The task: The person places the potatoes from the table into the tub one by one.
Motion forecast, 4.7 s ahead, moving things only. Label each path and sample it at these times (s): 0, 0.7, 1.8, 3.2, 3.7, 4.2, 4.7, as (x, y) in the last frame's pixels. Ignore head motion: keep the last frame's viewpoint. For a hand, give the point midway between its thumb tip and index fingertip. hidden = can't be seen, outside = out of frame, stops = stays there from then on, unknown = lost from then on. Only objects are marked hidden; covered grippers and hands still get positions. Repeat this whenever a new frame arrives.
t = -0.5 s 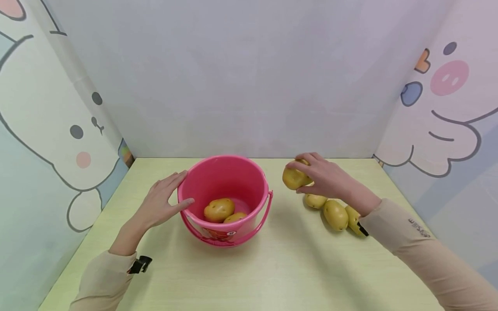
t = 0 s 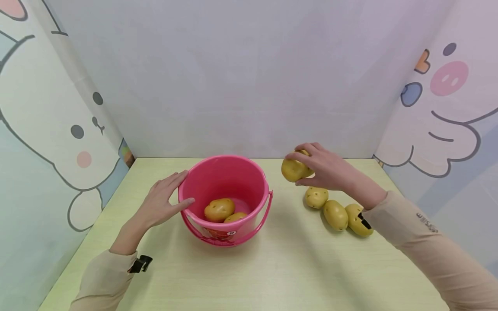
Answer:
yellow potato: (296, 167) (285, 156) (246, 153) (217, 164) (216, 173) (217, 178) (240, 202)
right hand: (293, 174) (281, 164) (240, 160) (211, 169) (208, 178) (208, 182) (211, 173)

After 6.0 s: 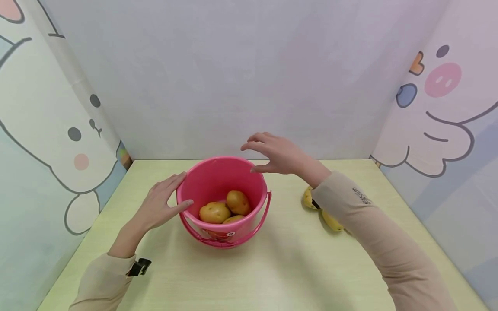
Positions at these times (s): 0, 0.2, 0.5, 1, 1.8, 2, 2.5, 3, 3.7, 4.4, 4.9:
right hand: (248, 163) (255, 165) (267, 168) (283, 173) (297, 182) (301, 185) (306, 190) (309, 196) (310, 200) stops

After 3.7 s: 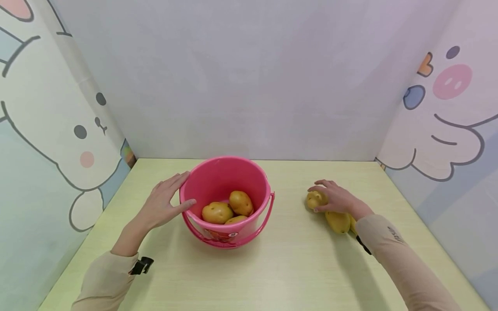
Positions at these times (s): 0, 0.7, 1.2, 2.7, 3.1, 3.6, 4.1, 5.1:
yellow potato: (317, 200) (316, 199) (316, 200) (317, 191) (315, 190) (313, 190) (311, 189) (305, 175)
right hand: (314, 202) (313, 203) (312, 203) (313, 195) (311, 195) (309, 197) (307, 196) (301, 184)

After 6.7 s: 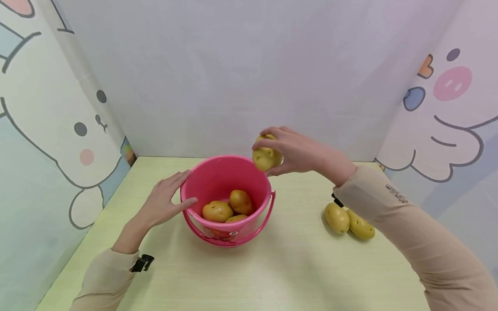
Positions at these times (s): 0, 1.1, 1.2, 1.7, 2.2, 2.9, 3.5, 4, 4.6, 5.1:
yellow potato: (268, 154) (238, 165) (235, 166) (225, 174) (223, 175) (218, 197) stops
right hand: (261, 165) (231, 173) (229, 175) (217, 180) (214, 181) (214, 179) (228, 169) (252, 161) (279, 165) (301, 176)

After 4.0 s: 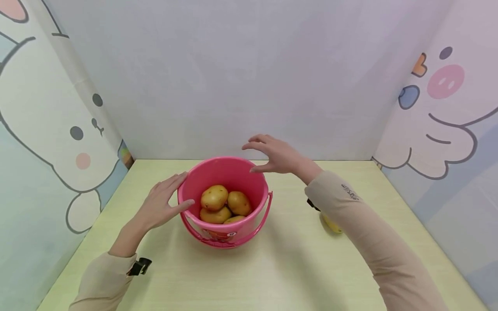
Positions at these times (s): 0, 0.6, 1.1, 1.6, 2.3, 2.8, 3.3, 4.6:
right hand: (248, 162) (275, 165) (297, 176) (313, 193) (324, 212) (331, 222) (330, 224) (322, 221)

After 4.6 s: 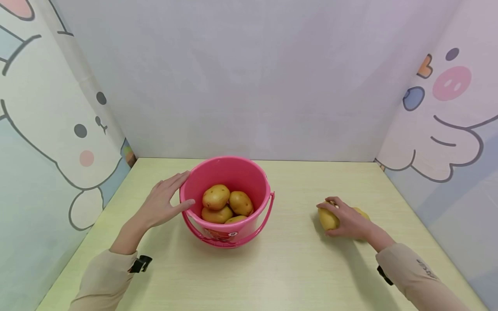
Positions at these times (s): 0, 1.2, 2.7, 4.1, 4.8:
yellow potato: (329, 217) (322, 198) (301, 170) (245, 160) (228, 163)
right hand: (324, 222) (315, 205) (292, 178) (235, 167) (220, 169)

